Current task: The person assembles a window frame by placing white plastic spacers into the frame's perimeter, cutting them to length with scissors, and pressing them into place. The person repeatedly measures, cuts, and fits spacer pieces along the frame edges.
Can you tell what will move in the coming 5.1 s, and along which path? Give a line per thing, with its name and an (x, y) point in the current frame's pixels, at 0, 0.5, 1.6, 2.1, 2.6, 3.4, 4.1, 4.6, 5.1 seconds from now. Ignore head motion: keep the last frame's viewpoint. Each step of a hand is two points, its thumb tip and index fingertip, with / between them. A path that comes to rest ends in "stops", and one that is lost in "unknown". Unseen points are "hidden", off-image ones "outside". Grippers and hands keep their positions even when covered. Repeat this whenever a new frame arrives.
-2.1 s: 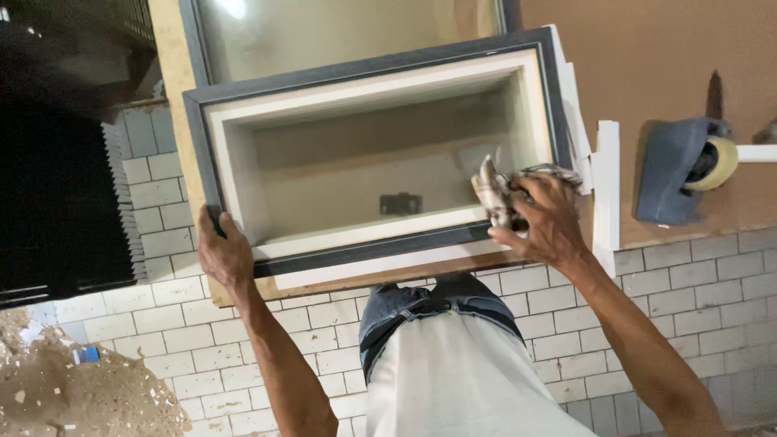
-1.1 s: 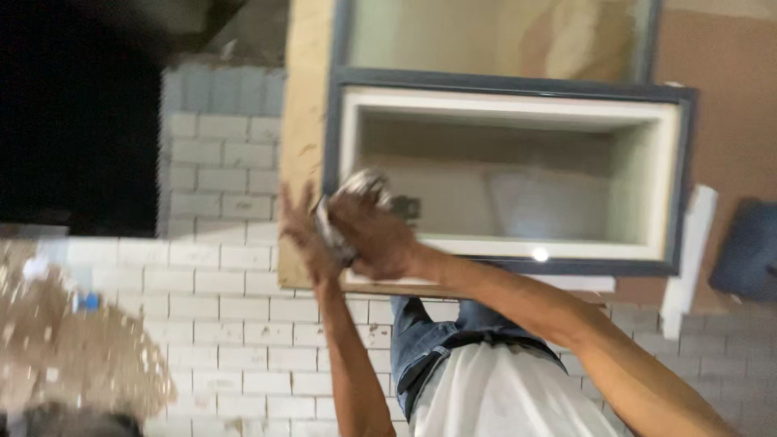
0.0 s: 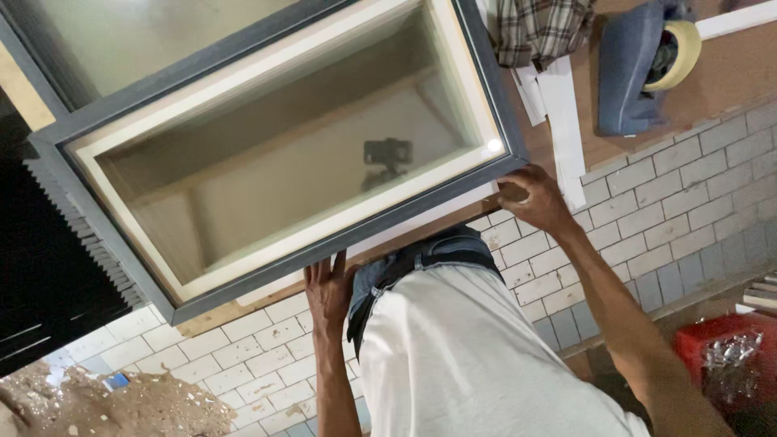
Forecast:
long white spacer strip: (374, 240) (371, 235) (260, 39) (245, 65) stops
long white spacer strip: hidden hidden (361, 242) (361, 242) (366, 239) (394, 212) (357, 203) (341, 217) (337, 212)
left hand: (355, 264)/(341, 247) (347, 255)/(345, 250) (162, 126)/(100, 109) (174, 170)/(130, 163) (351, 263)/(342, 242) (251, 284)/(244, 285) (235, 280)/(212, 285) (212, 295)/(188, 297) (213, 296)/(186, 297)
right hand: (501, 193)/(505, 175) (493, 194)/(495, 183) outside (556, 131)/(558, 127) (484, 196)/(485, 175) (541, 142)/(546, 146) (506, 131)/(522, 115) (585, 153)/(593, 143) (574, 157)/(579, 146)

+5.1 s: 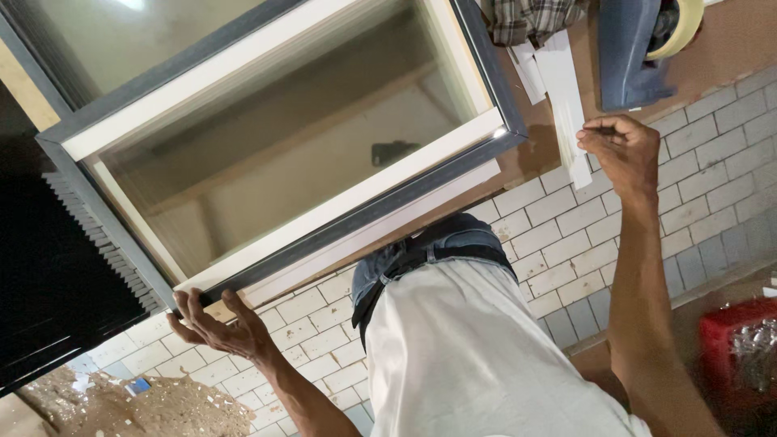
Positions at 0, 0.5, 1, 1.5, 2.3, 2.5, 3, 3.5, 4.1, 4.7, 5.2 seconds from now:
short white spacer strip: (565, 109) (560, 110) (556, 109) (556, 108) (519, 103) (496, 111) (458, 119) (447, 110) (443, 44) (447, 39) (447, 39)
short white spacer strip: hidden hidden hidden hidden (518, 103) (494, 112) (467, 115) (484, 80) (577, 38) (499, 60) (483, 75)
short white spacer strip: hidden hidden hidden hidden (517, 104) (493, 113) (466, 115) (484, 81) (576, 39) (501, 61) (485, 76)
left hand: (224, 291)/(197, 293) (190, 312)/(176, 308) (365, 245)/(357, 229) (393, 209)/(393, 209) (536, 166)/(517, 148) (522, 161)/(517, 142) (474, 156)/(490, 143) (468, 142)/(467, 142) (454, 73)/(428, 29) (490, 118)/(492, 98) (488, 125)/(489, 112)
right hand: (582, 137)/(587, 125) (569, 152)/(587, 135) (564, 153)/(580, 143) (559, 155)/(576, 142) (537, 198)/(544, 193) (514, 209)/(524, 191) (506, 198)/(507, 187) (507, 178)/(509, 172) (560, 149)/(566, 138) (507, 167)/(502, 159) (508, 172)/(499, 168)

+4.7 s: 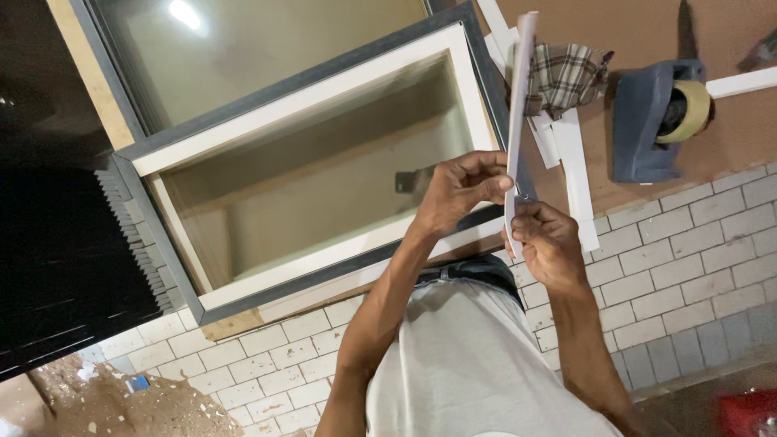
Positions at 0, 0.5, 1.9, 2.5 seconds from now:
short white spacer strip: (517, 134) (502, 144) (196, 216) (188, 219)
short white spacer strip: (520, 134) (505, 144) (537, 155) (542, 159)
left hand: (504, 183)/(508, 164) (502, 188)/(505, 176) (216, 219)/(191, 219) (186, 201)/(163, 203)
right hand: (517, 225)/(514, 218) (518, 230)/(510, 225) (508, 167)/(513, 162) (592, 184)/(596, 178)

